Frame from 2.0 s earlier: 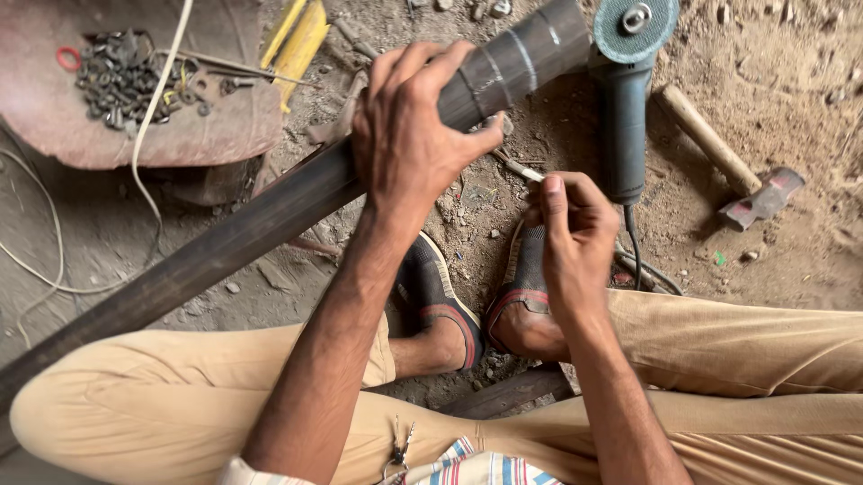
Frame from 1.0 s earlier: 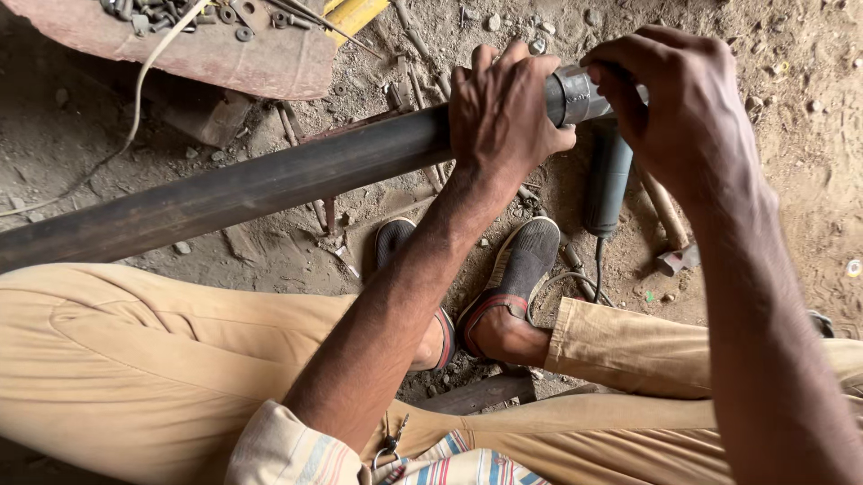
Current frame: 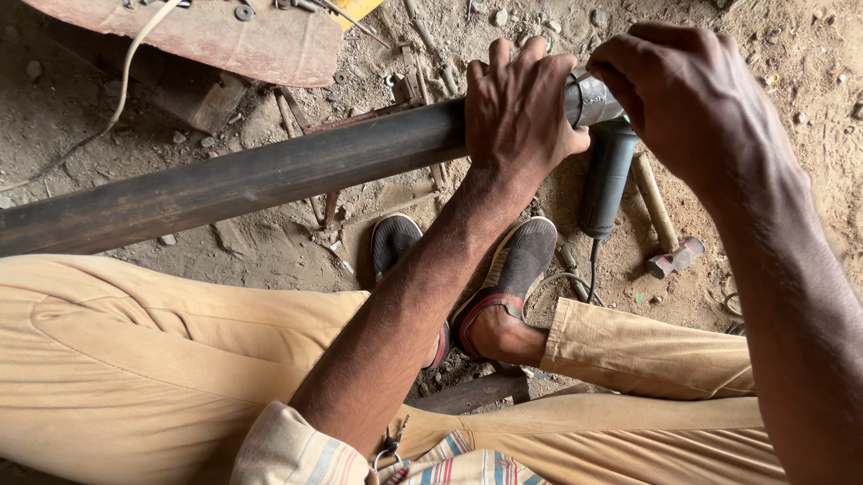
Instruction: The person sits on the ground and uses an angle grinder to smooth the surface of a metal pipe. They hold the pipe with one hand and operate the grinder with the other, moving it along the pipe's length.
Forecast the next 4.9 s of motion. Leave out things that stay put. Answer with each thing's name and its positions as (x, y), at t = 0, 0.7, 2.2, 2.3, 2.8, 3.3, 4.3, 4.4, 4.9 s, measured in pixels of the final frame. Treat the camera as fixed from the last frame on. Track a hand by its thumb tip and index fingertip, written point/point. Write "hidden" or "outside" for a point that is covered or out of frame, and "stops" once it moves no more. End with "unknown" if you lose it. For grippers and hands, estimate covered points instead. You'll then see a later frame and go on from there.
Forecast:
long dark metal pipe: (330, 159) (328, 165) (322, 167) (323, 167) (313, 154) (289, 144) (261, 132) (263, 132) (282, 141)
small white chalk stick: hidden hidden hidden hidden hidden (535, 109) (590, 97) (587, 98) (557, 90)
left hand: (582, 140)/(561, 60) (579, 140)/(556, 69) (569, 144)/(527, 78) (568, 143)/(528, 82) (540, 111)/(520, 56) (505, 101)/(498, 50) (451, 93)/(452, 38) (451, 88)/(456, 33) (524, 115)/(502, 33)
right hand: (595, 74)/(598, 70) (598, 90)/(596, 91) (590, 72)/(568, 65) (585, 78)/(567, 68) (578, 106)/(576, 104) (544, 132)/(548, 108) (608, 116)/(600, 104) (605, 113)/(598, 105) (576, 92)/(576, 94)

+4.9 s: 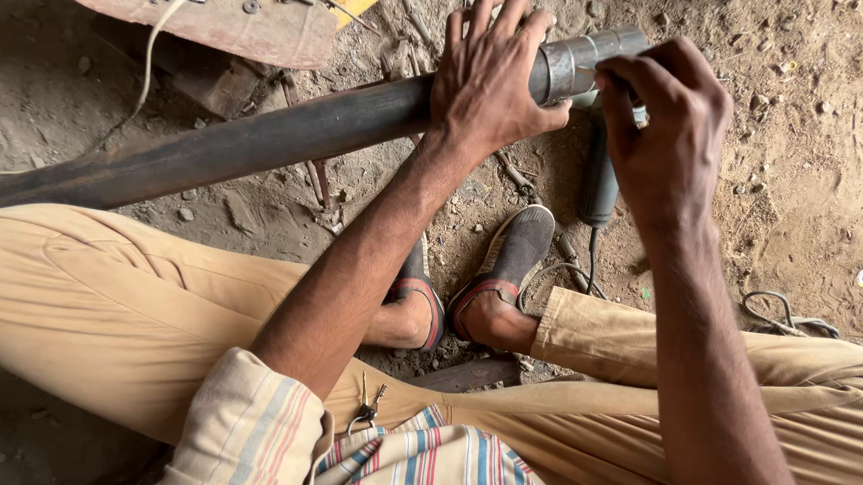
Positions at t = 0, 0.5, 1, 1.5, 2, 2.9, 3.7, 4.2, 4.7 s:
small white chalk stick: (591, 73) (605, 70) (640, 121) (634, 133) (624, 130) (623, 132) (617, 131) (613, 132) (597, 122)
left hand: (558, 104)/(538, 21) (563, 117)/(542, 48) (551, 112)/(535, 44) (535, 111)/(519, 46) (533, 107)/(516, 42) (533, 106)/(518, 37) (533, 105)/(518, 36) (529, 102)/(513, 38) (538, 103)/(521, 33)
right hand: (609, 75)/(610, 77) (630, 71)/(622, 74) (662, 128)/(661, 130) (658, 145)/(654, 139) (644, 145)/(638, 146) (644, 144)/(635, 136) (639, 142)/(634, 140) (633, 141)/(630, 140) (615, 125)/(613, 123)

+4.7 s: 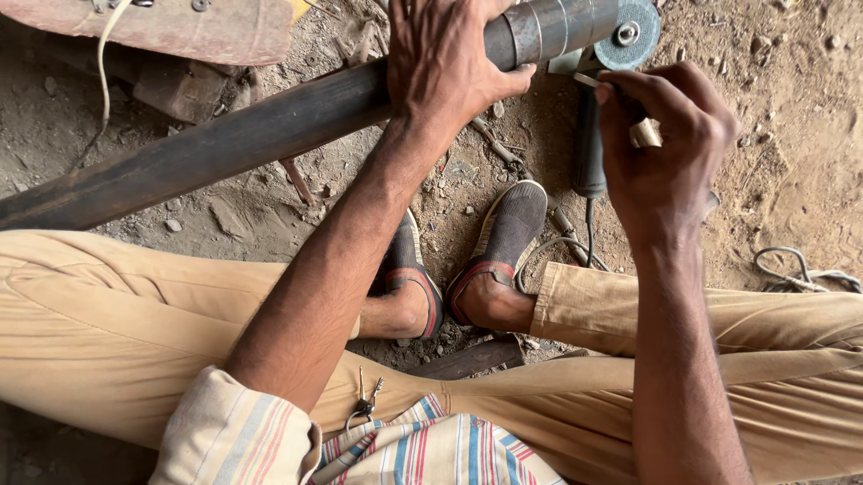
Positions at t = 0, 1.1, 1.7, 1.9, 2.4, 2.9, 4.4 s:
long dark metal pipe: (305, 116) (296, 129) (307, 130) (312, 131) (333, 135) (342, 138) (325, 134)
small white chalk stick: (588, 81) (568, 117) (557, 101) (546, 66) (558, 48) (562, 42) hidden
left hand: (528, 70)/outside (493, 101)/(477, 28) (510, 94)/(487, 21) (531, 92)/(506, 21) (562, 88)/(530, 26) (575, 91)/(538, 26) (580, 92)/outside
right hand: (608, 82)/(606, 80) (584, 129)/(586, 123) (572, 107)/(576, 105) (565, 79)/(567, 69) (579, 53)/(574, 49) (581, 46)/(580, 44) (671, 129)/(679, 131)

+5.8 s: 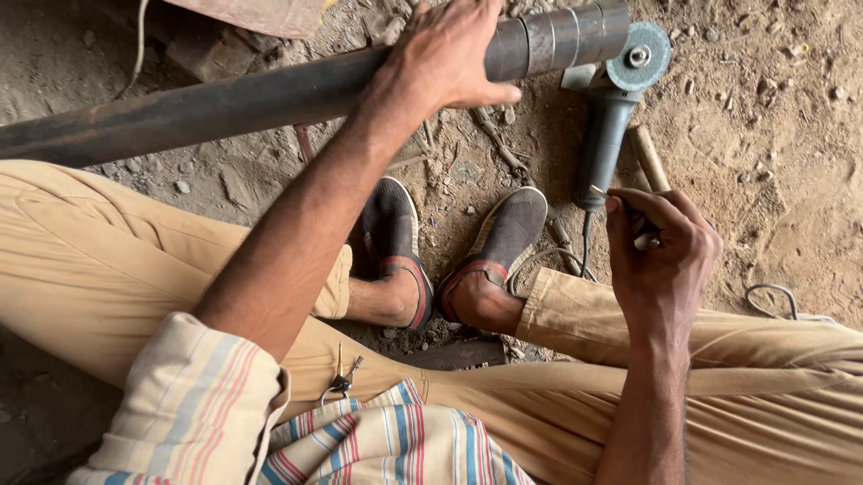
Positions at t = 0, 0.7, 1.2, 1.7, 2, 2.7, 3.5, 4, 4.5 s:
long dark metal pipe: (317, 92) (316, 97) (324, 100) (330, 99) (330, 99) (332, 98) (332, 98) (343, 100) (346, 101)
small white chalk stick: (600, 191) (592, 196) (588, 200) (585, 202) (585, 201) (583, 200) (588, 202) stops
left hand: (500, 90)/(484, 5) (510, 97)/outside (531, 89)/(521, 5) (529, 90)/(521, 5) (531, 89)/(524, 6) (532, 91)/(513, 19) (537, 89)/(524, 7) (547, 89)/(535, 2) (541, 92)/(521, 18)
right hand: (615, 199)/(619, 194) (605, 202)/(608, 195) (599, 206)/(602, 200) (597, 209)/(599, 202) (597, 208)/(599, 201) (595, 208)/(597, 201) (601, 207)/(604, 201) (612, 200)/(615, 193) (603, 205)/(608, 198)

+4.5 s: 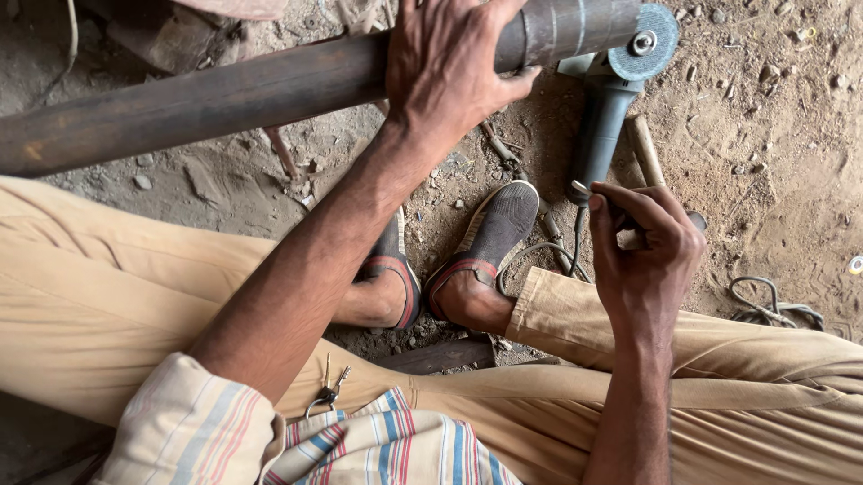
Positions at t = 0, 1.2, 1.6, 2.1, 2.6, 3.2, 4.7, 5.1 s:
long dark metal pipe: (318, 79) (313, 85) (326, 93) (334, 95) (335, 95) (337, 95) stops
small white chalk stick: (581, 187) (588, 162) (575, 44) (564, 53) (561, 52) (562, 53) hidden hidden
left hand: (532, 72)/outside (525, 82)/outside (553, 83)/outside (569, 79)/outside (568, 81)/outside (571, 83)/outside (571, 76)/outside (580, 80)/outside
right hand: (595, 197)/(601, 190) (605, 170)/(606, 164) (599, 55)/(588, 42) (587, 52)/(575, 51) (587, 54)/(573, 53) (587, 56)/(578, 59) (574, 8)/(567, 10) (578, 29)/(574, 35)

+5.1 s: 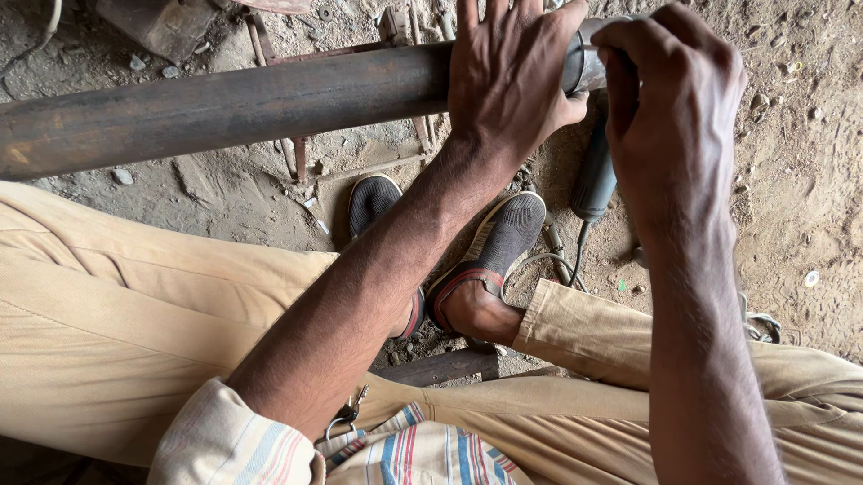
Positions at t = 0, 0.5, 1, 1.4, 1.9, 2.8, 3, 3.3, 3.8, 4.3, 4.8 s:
long dark metal pipe: (347, 90) (346, 88) (345, 88) (345, 84) (304, 78) (268, 63) (277, 69) (283, 74) (288, 75) (291, 75) (286, 70)
small white chalk stick: hidden hidden hidden hidden (618, 181) (601, 170) (596, 173) (589, 177) (586, 179) (586, 179) (590, 174)
left hand: (589, 93)/outside (585, 98)/outside (582, 100)/outside (580, 101)/outside (545, 101)/outside (519, 93)/outside (532, 84)/outside (523, 77)/outside stops
right hand: (611, 50)/(605, 55) (609, 42)/(601, 42) (606, 52)/(599, 54) (593, 93)/(589, 91) (633, 189)/(636, 183) (611, 183)/(618, 172) (607, 188)/(613, 176) (600, 190)/(605, 179) (598, 191)/(602, 182) (597, 190)/(602, 180) (603, 182)/(606, 173)

